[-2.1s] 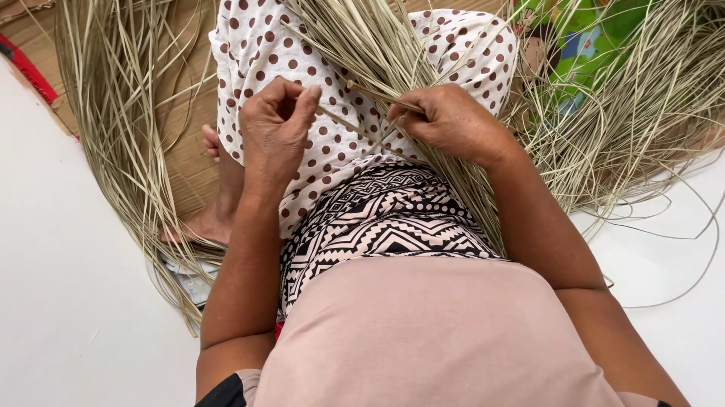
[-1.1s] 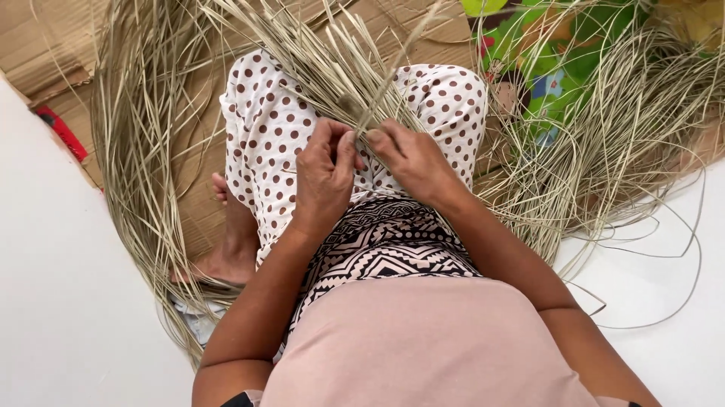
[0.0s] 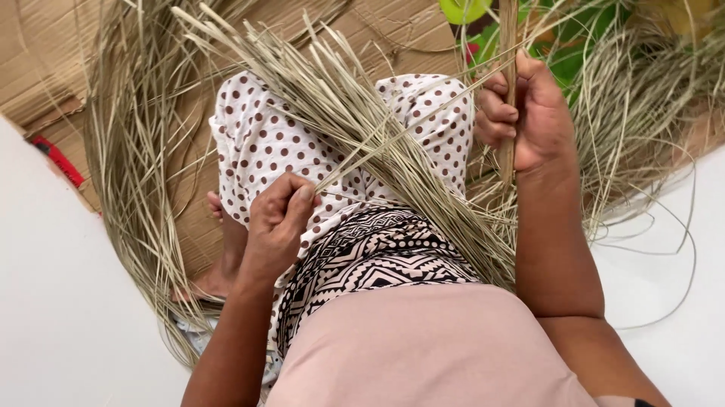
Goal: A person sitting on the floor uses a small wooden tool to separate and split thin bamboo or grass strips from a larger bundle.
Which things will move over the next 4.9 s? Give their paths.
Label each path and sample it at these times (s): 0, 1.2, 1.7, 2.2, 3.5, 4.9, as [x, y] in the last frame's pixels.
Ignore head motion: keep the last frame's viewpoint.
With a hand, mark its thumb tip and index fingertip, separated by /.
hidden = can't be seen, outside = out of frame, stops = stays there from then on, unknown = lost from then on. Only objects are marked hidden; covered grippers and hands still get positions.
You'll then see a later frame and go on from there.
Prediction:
flat wooden tool: [509, 90] hidden [415, 125] [512, 75] [374, 125] [332, 87]
single thin grass strip: [419, 122] [343, 126] [359, 126] [287, 78] [356, 89] [346, 100]
left hand: [309, 188]/[316, 198] [331, 136]/[339, 143] [306, 153]/[310, 163] [251, 118]/[257, 132] [330, 111]/[346, 122] [338, 113]/[351, 132]
right hand: [507, 57]/[502, 90] [340, 126]/[351, 154] [416, 97]/[418, 126] [509, 40]/[497, 68] [372, 118]/[360, 95] [349, 99]/[346, 141]

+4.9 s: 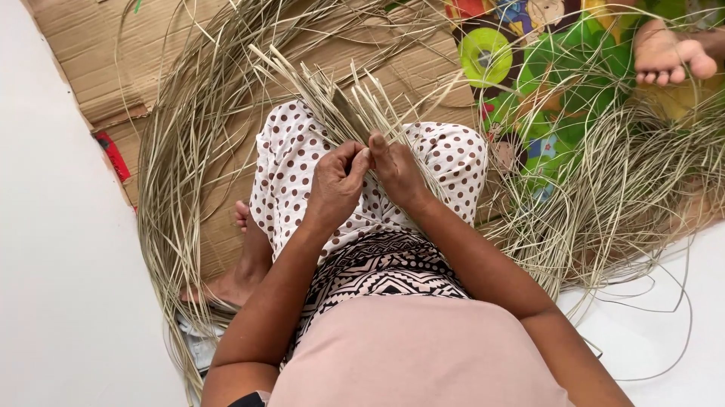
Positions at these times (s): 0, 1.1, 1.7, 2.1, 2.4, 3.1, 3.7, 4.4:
flat wooden tool: [362, 130] [404, 145] [441, 150] [409, 139] [384, 139] [433, 147] [392, 159] [392, 140]
single thin grass strip: [374, 142] [349, 190] [388, 126] [396, 136] [385, 151] [355, 164] [385, 163] [396, 168]
left hand: [366, 152]/[375, 169] [287, 178]/[286, 166] [367, 144]/[369, 143] [377, 147]/[379, 148] [371, 159]/[374, 164] [281, 189]/[284, 182] [373, 164]/[379, 170] [392, 173]/[395, 172]
right hand: [376, 142]/[368, 178] [418, 135]/[404, 165] [453, 158]/[438, 163] [409, 155]/[407, 168] [390, 146]/[398, 175] [441, 143]/[439, 177] [399, 154]/[402, 183] [400, 159]/[398, 185]

